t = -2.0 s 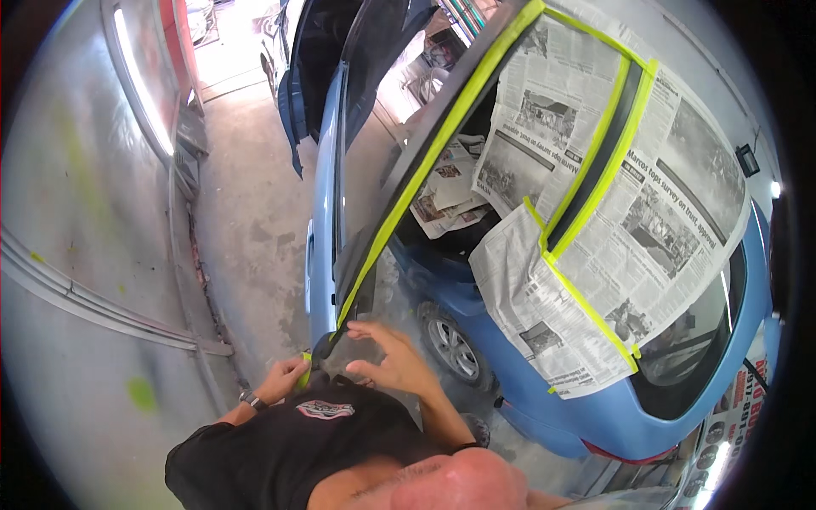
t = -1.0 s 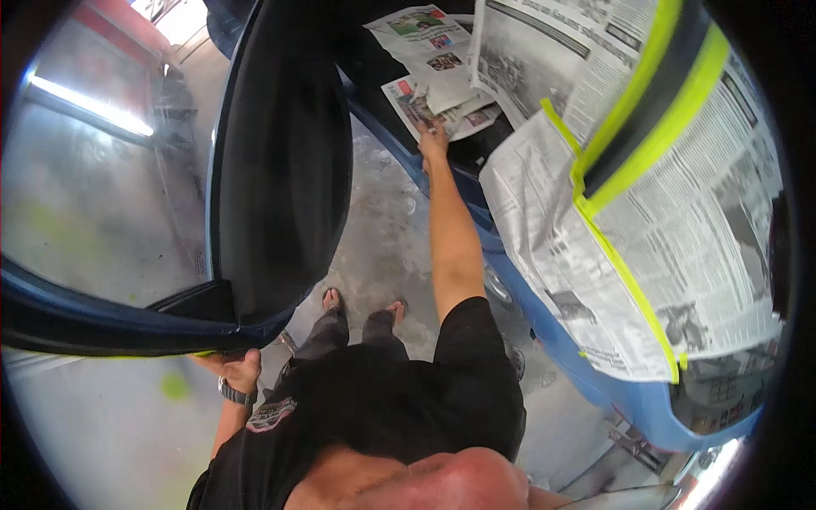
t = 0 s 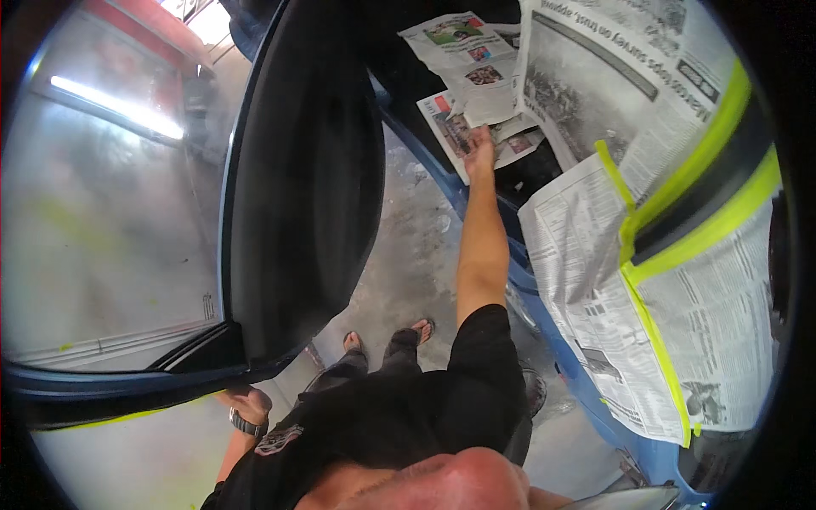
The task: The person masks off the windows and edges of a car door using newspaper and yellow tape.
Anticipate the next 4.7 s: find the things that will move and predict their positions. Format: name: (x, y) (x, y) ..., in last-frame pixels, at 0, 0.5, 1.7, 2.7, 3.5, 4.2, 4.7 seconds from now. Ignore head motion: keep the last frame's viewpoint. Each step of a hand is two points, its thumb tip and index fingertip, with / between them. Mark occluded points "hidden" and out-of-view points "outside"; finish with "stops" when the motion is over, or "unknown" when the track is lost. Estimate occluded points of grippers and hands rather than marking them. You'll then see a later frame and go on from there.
newspaper sheet with skate headline: (472, 74) (443, 87) (101, 359) (98, 217) (180, 135) (137, 154) (139, 85)
blue rear car door: (281, 223) (277, 224) (427, 146) stops
left hand: (255, 396)/(208, 380) (260, 395)/(213, 377) (201, 327)/(203, 285) (151, 216)/(156, 200) (137, 146)/(138, 141) (159, 153)/(162, 138) (205, 86)/(214, 75)
right hand: (484, 125)/(470, 128) (455, 131)/(451, 126) (86, 341)/(93, 336) (73, 319)/(67, 273) (178, 165)/(190, 146) (218, 161)/(249, 125) (222, 118)/(227, 117)

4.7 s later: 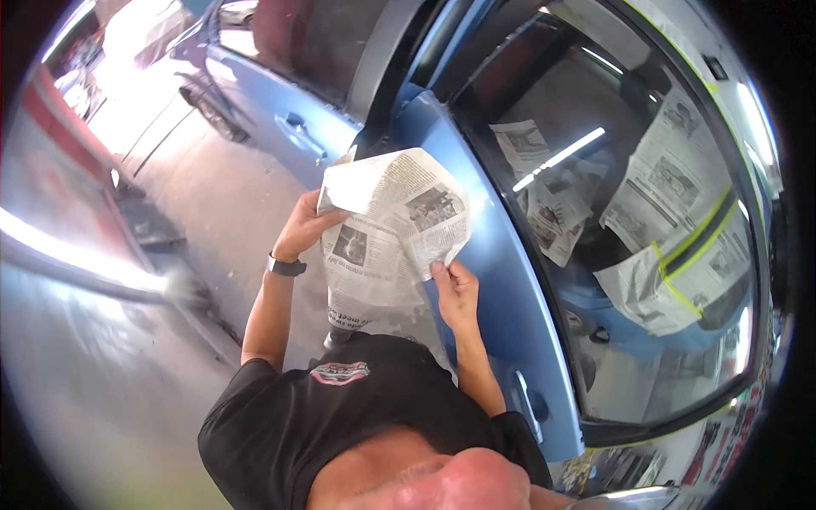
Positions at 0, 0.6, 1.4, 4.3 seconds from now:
yellow masking tape roll: hidden (329, 92) (174, 246) (449, 41)
newspaper sheet with skate headline: (389, 229) (438, 199) (312, 86) (421, 7)
blue front car door: (293, 96) (296, 75) (193, 170) (198, 81)
left hand: (347, 217)/(352, 199) (363, 107)/(338, 70) (190, 231)/(180, 230) (448, 71)/(472, 43)
right hand: (439, 270)/(433, 267) (481, 226)/(477, 225) (349, 68)/(351, 68) outside

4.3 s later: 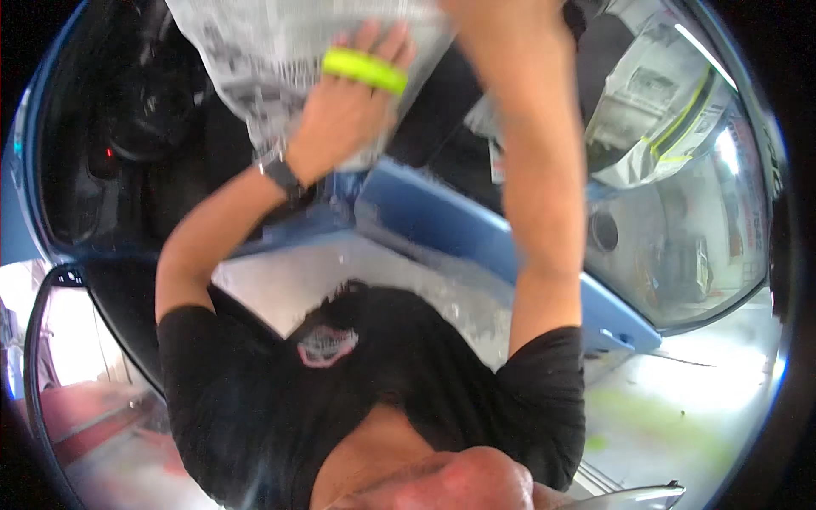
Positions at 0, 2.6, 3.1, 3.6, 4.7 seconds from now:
yellow masking tape roll: (365, 71) (332, 178) outside outside outside
newspaper sheet with skate headline: (306, 57) (322, 76) outside outside outside
left hand: (391, 117)/(412, 61) (340, 198)/(360, 176) outside outside outside

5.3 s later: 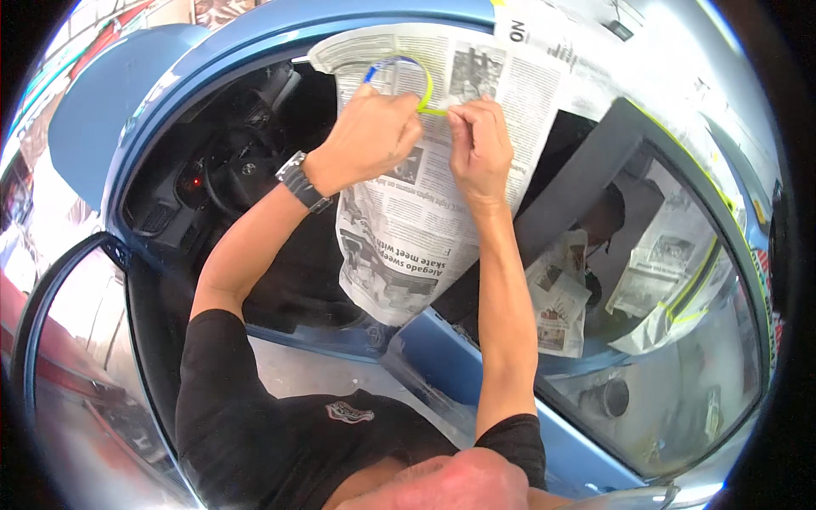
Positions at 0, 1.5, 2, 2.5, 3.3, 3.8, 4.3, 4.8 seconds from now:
yellow masking tape roll: (399, 84) (416, 219) (357, 326) (351, 364) (365, 353) (342, 318) (337, 276) (392, 277)
newspaper sheet with skate headline: (414, 172) (428, 163) (428, 162) (428, 162) (428, 162) (428, 162) (428, 162) (420, 157)
short yellow tape strip: (433, 111) (483, 35) hidden hidden hidden (488, 31) stops
short yellow tape strip: hidden hidden hidden hidden hidden hidden (468, 187) (556, 101)
left hand: (411, 120)/(411, 111) (470, 252)/(459, 197) (370, 358)/(379, 341) (362, 388)/(367, 367) (373, 376)/(383, 364) (341, 338)/(344, 340) (339, 289)/(349, 296) (396, 303)/(408, 297)
right hand: (449, 115)/(457, 113) (508, 27)/(547, 28) (365, 345)/(369, 338) (366, 385)/(367, 378) (377, 368)/(381, 359) (361, 333)/(364, 330) (472, 201)/(478, 198) (557, 98)/(558, 110)

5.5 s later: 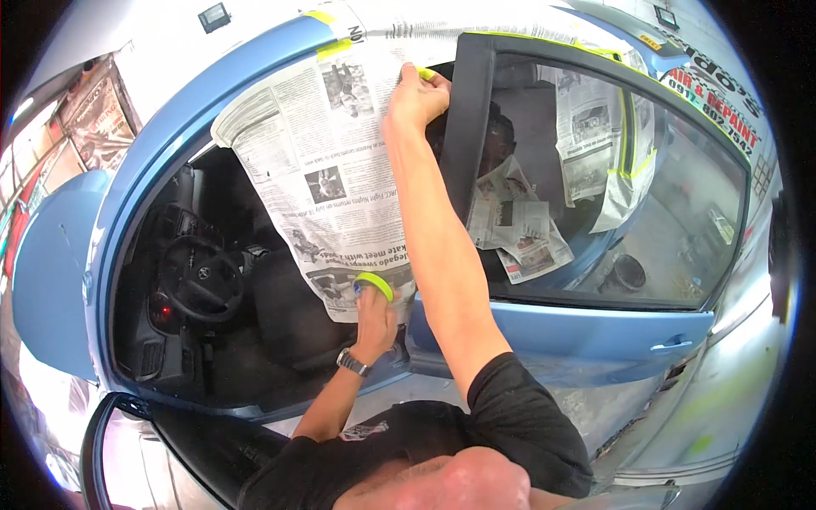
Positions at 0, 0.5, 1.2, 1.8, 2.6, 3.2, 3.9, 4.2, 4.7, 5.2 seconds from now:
yellow masking tape roll: (374, 287) (370, 288) (371, 286) (380, 370) (367, 378) (345, 375) (341, 315) (344, 308) (352, 323) (389, 389)
newspaper sheet with skate headline: (338, 178) (331, 179) (339, 175) (365, 265) (365, 265) (365, 265) (365, 277) (367, 275) (366, 271) (353, 183)
short yellow tape strip: (423, 73) (403, 70) (403, 64) hidden hidden hidden hidden hidden hidden hidden
short yellow tape strip: hidden hidden hidden hidden hidden (366, 375) (388, 326) stops
left hand: (389, 308)/(395, 296) (386, 308)/(394, 296) (388, 305)/(394, 292) (395, 391)/(397, 376) (377, 393)/(382, 388) (345, 385)/(353, 387) (388, 329)/(362, 313) (394, 327)/(363, 309) (401, 333)/(366, 311) (395, 383)/(404, 388)
right hand: (407, 63)/(420, 69) (403, 68)/(421, 78) (402, 58)/(405, 65) (391, 378)/(389, 370) (385, 390)/(385, 376) (391, 380)/(391, 380) (398, 332)/(394, 332) (399, 332)/(394, 329) (406, 366)/(399, 367) (399, 385)/(399, 390)

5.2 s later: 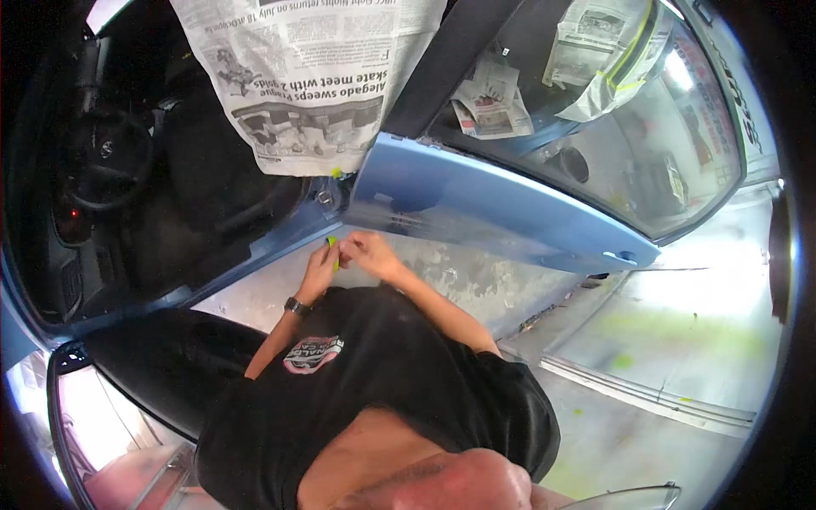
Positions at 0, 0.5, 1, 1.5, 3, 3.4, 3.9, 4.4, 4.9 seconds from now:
yellow masking tape roll: (331, 251) (346, 236) (375, 253) (400, 250) (428, 244) (417, 248) (434, 246) (466, 243) (567, 200)
blue rear car door: (542, 159) (542, 159) (542, 159) (536, 161) (527, 134) (502, 144) (509, 163) (508, 143) (484, 97)
left hand: (337, 243)/(346, 248) (348, 240)/(365, 238) (385, 272)/(390, 260) (407, 270)/(412, 256) (441, 267)/(439, 252) (433, 269)/(434, 250) (452, 267)/(450, 254) (484, 265)/(480, 255) (580, 232)/(574, 195)
right hand: (343, 247)/(343, 252) (356, 242)/(364, 237) (525, 214)/(519, 219) (571, 222)/(572, 220) (565, 175)/(565, 177) (594, 189)/(596, 186) (625, 209)/(623, 209) (619, 189)/(618, 190) (602, 148)/(603, 150)

